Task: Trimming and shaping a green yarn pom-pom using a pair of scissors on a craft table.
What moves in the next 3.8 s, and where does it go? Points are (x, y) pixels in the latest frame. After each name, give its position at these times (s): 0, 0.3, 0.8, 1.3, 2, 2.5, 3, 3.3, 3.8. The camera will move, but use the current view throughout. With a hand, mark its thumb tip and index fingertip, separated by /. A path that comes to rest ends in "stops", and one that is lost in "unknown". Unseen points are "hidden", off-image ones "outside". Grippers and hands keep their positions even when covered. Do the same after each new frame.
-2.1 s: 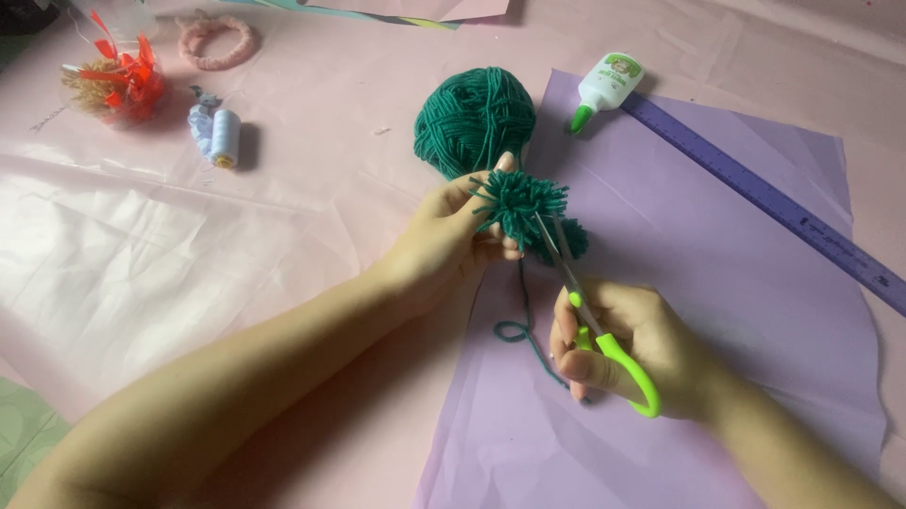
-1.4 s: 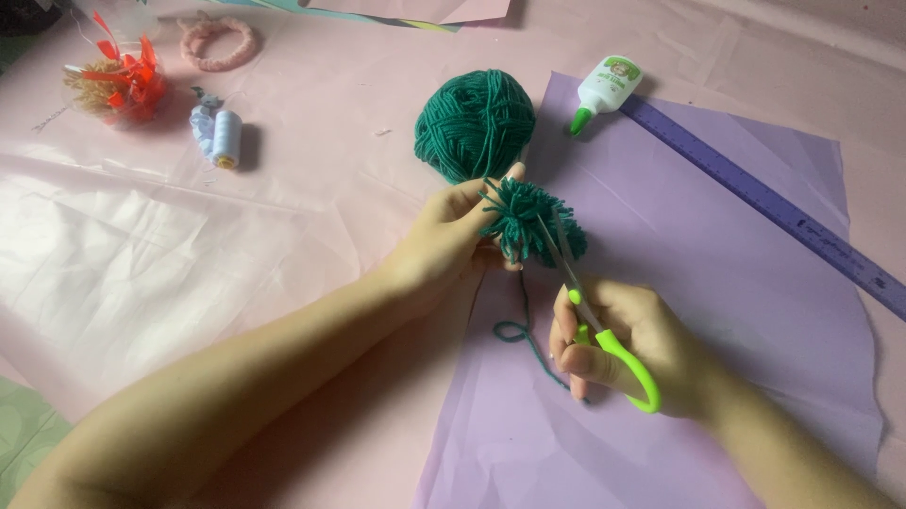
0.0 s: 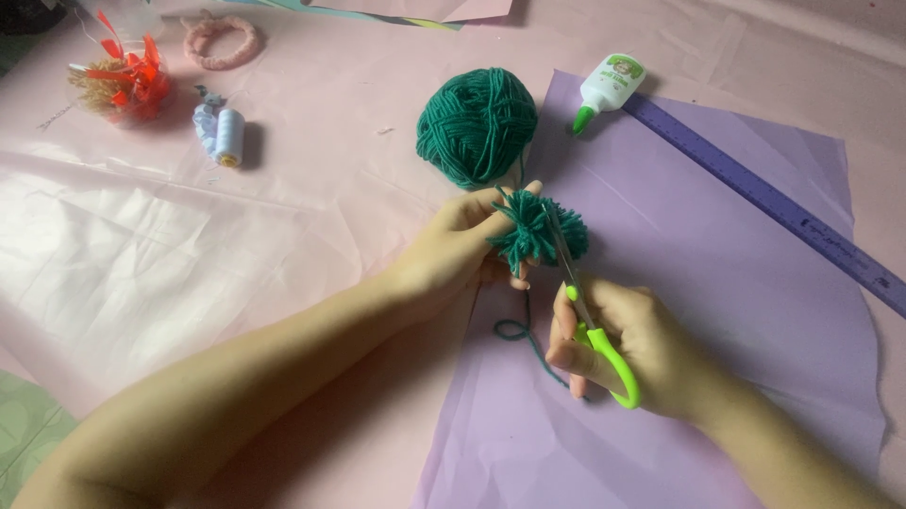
shaggy green yarn pom-pom: (525, 229) (523, 228) (525, 227) (527, 230) (528, 232) (530, 231) (535, 225) (535, 198) (526, 178)
scissors with lime green handles: (576, 300) (574, 299) (572, 298) (578, 302) (576, 297) (584, 301) (595, 299) (632, 280) (607, 279)
left hand: (526, 206)/(541, 216) (525, 205)/(549, 209) (523, 207)/(549, 191) (527, 207)/(553, 198) (528, 208)/(554, 198) (526, 205)/(551, 197) (519, 182)/(516, 214) (509, 173)/(506, 195) (492, 177)/(498, 165)
right hand: (547, 355)/(571, 339) (544, 354)/(570, 341) (543, 358)/(570, 339) (566, 367)/(577, 342) (547, 357)/(576, 337) (566, 367)/(581, 340) (554, 360)/(585, 332) (583, 338)/(579, 293) (582, 319)/(567, 250)

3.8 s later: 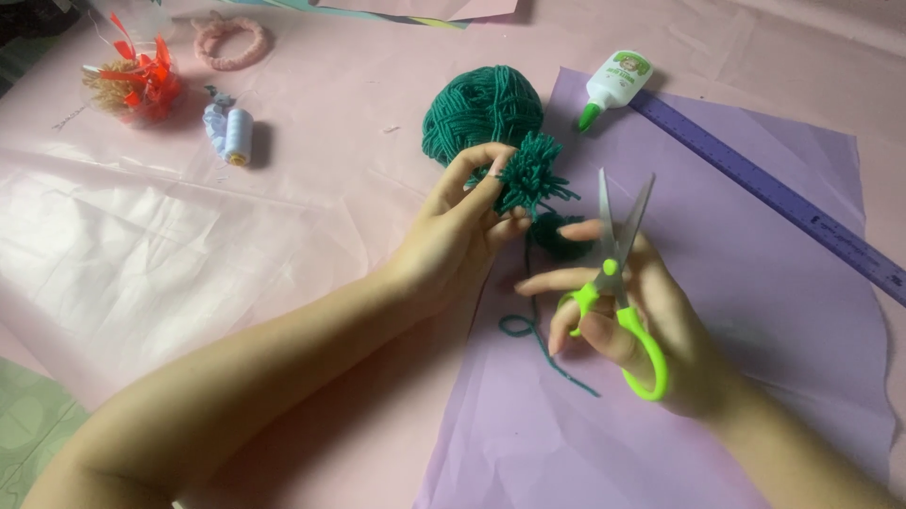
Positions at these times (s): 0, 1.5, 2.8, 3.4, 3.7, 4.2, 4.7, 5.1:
shaggy green yarn pom-pom: (531, 174) (535, 185) (544, 201) (549, 202) (547, 202) (546, 198) (543, 193) (536, 178)
scissors with lime green handles: (612, 274) (578, 273) (574, 274) (566, 269) (565, 270) (565, 276) (577, 274) (586, 268)
left hand: (497, 173)/(503, 161) (519, 169)/(533, 187) (519, 174)/(534, 209) (521, 180)/(537, 207) (523, 179)/(530, 208) (517, 183)/(539, 194) (516, 171)/(526, 200) (505, 171)/(518, 173)
right hand: (586, 313)/(571, 245) (598, 334)/(546, 277) (570, 343)/(544, 281) (558, 338)/(535, 271) (558, 334)/(532, 270) (574, 342)/(532, 268) (602, 338)/(537, 266) (603, 319)/(543, 259)

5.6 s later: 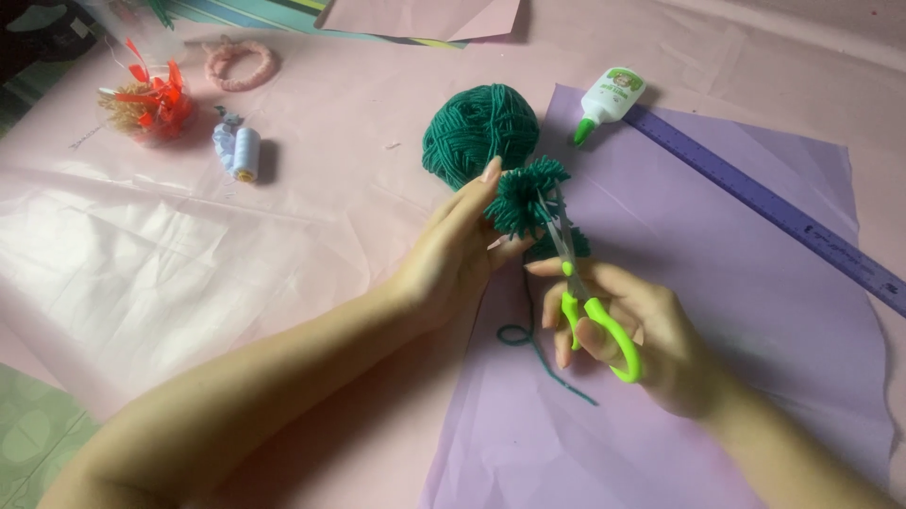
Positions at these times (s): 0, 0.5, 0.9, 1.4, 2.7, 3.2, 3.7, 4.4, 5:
shaggy green yarn pom-pom: (525, 197) (537, 191) (529, 186) (528, 199) (531, 207) (549, 192) (541, 191) (530, 188) (534, 187)
scissors with lime green handles: (571, 276) (575, 271) (596, 259) (571, 288) (569, 283) (578, 272) stops
left hand: (495, 171)/(513, 188) (528, 216)/(523, 188) (534, 218)/(504, 197) (532, 232)/(499, 227) (545, 235)/(533, 213) (538, 224)/(544, 208) (528, 225)/(526, 185) (521, 217)/(516, 178) (524, 220)/(517, 181)
right hand: (579, 324)/(536, 272) (583, 319)/(539, 266) (605, 315)/(557, 251) (586, 344)/(539, 286) (578, 335)/(535, 281) (581, 328)/(545, 266) stops

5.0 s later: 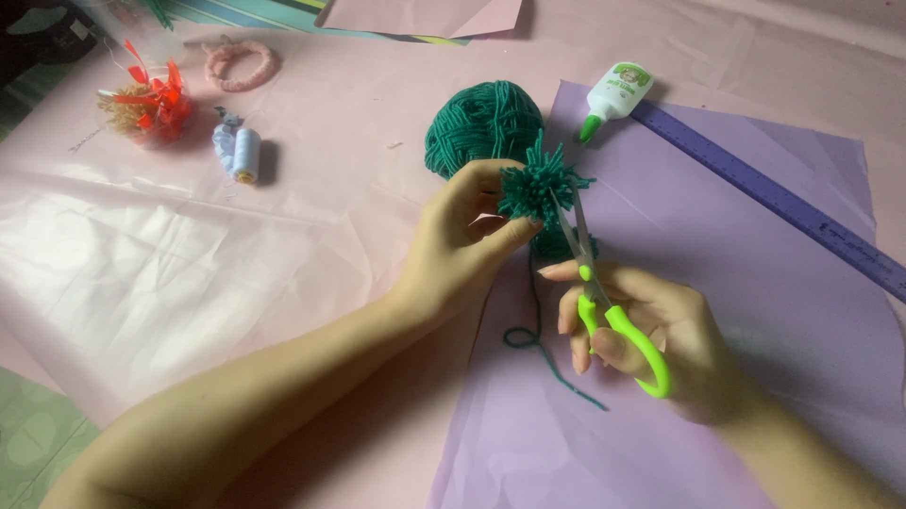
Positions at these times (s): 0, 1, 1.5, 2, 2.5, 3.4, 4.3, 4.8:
left hand: (531, 221)/(523, 180) (541, 228)/(538, 197) (541, 225)/(540, 196) (542, 224)/(541, 196) (541, 225)/(541, 199) (537, 227)/(541, 192) (540, 228)/(541, 192) (530, 210)/(525, 171)
right hand: (594, 335)/(552, 274) (576, 337)/(551, 265) (570, 335)/(546, 255) (576, 334)/(548, 252) (574, 329)/(546, 252) (598, 343)/(566, 325) (575, 336)/(552, 257) (592, 342)/(561, 253)

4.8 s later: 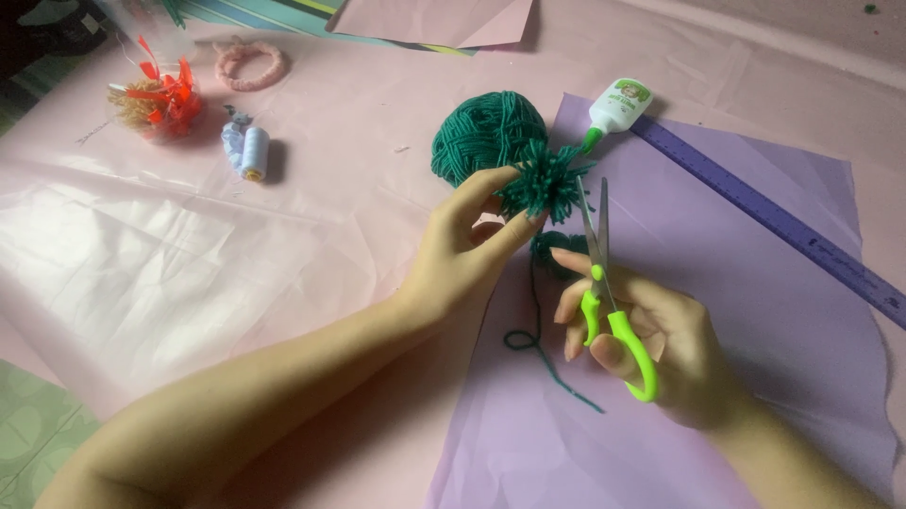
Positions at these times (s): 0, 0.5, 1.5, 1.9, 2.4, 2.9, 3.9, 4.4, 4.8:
shaggy green yarn pom-pom: (545, 181) (544, 185) (540, 200) (526, 199) (536, 210) (544, 215) (540, 215) stops
scissors with lime green handles: (600, 280) (595, 281) (602, 274) (590, 287) (582, 290) (581, 282) (573, 283) stops
left hand: (535, 215)/(531, 178) (524, 208)/(488, 230) (526, 191)/(567, 180) (506, 174)/(554, 186) (514, 178)/(545, 222) (515, 184)/(549, 229) (513, 192)/(537, 226) (515, 200)/(545, 214) (521, 200)/(553, 216)
right hand: (594, 343)/(564, 258) (585, 341)/(568, 261) (589, 334)/(576, 254) (593, 350)/(562, 269) (586, 351)/(555, 272) (575, 348)/(555, 277) (569, 344)/(549, 288) (561, 346)/(548, 293) (574, 348)/(549, 289)

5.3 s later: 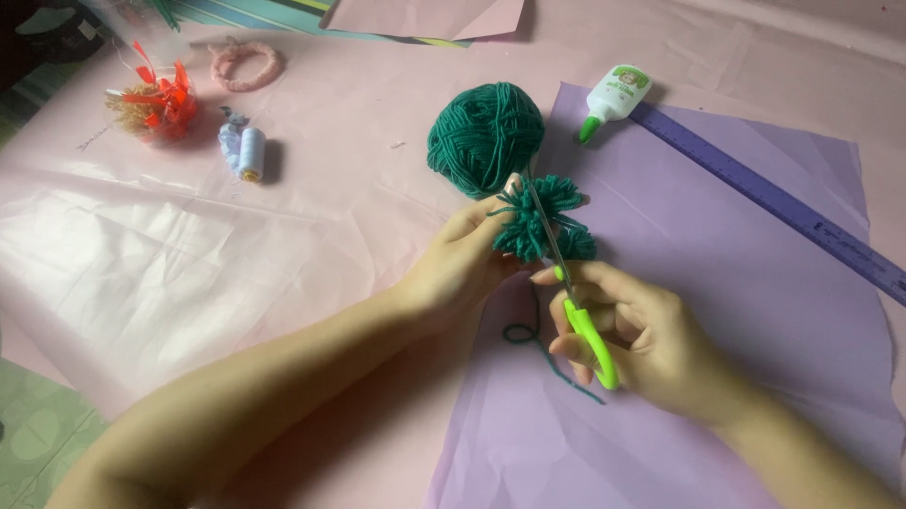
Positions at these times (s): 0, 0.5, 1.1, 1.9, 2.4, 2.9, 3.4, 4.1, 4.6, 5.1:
shaggy green yarn pom-pom: (538, 216) (535, 210) (538, 201) (542, 195) (547, 208) (539, 206) (542, 211) (547, 214) stops
scissors with lime green handles: (565, 279) (594, 279) (537, 290) (629, 247) (591, 294) (603, 297) (591, 302) (588, 293) stops
left hand: (519, 205)/(553, 212) (508, 181)/(538, 213) (516, 185)/(505, 222) (543, 225)/(542, 180) (543, 229)/(538, 191) (538, 227)/(531, 196) (537, 225)/(531, 198) (538, 228)/(536, 203) stops
right hand: (556, 347)/(542, 287) (594, 344)/(558, 269) (549, 319)/(543, 267) (583, 305)/(626, 208) (570, 365)/(569, 284) (574, 338)/(591, 310) (565, 334)/(578, 316) (556, 328)/(570, 306) (557, 332)/(573, 314) (559, 324)/(579, 310)

